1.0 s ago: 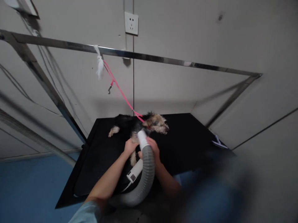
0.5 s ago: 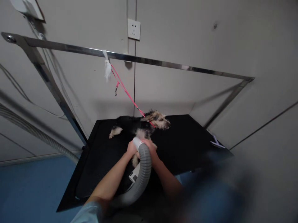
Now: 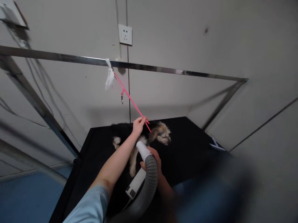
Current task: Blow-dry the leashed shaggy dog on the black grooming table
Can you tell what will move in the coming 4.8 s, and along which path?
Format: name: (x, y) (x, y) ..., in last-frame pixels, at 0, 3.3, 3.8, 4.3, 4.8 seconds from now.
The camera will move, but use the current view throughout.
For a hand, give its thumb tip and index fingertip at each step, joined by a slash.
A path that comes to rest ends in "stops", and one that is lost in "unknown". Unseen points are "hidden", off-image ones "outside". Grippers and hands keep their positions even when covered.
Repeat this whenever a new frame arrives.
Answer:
grey ribbed dryer hose with white nozzle: (151, 170) hidden (194, 168) (204, 175) (204, 178)
white corded control box: (136, 184) (84, 180) (85, 179) (85, 177) hidden
pink leash: (131, 100) (197, 111) stops
shaggy black and tan dog: (144, 134) (144, 134) (144, 134) (144, 134) (189, 141)
left hand: (146, 116)/(147, 118) (82, 186)/(79, 186) unknown

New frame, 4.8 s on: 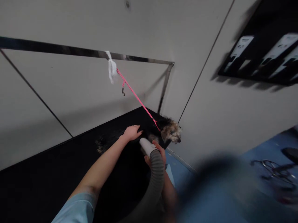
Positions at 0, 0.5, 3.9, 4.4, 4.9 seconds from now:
grey ribbed dryer hose with white nozzle: (157, 167) (144, 162) (150, 157) (134, 174) (118, 192)
shaggy black and tan dog: (140, 135) (138, 135) hidden hidden (139, 141)
left hand: (143, 131)/(141, 127) (115, 133)/(115, 129) unknown
right hand: (148, 155)/(157, 145) (131, 147)/(139, 137) (136, 132)/(144, 125) unknown

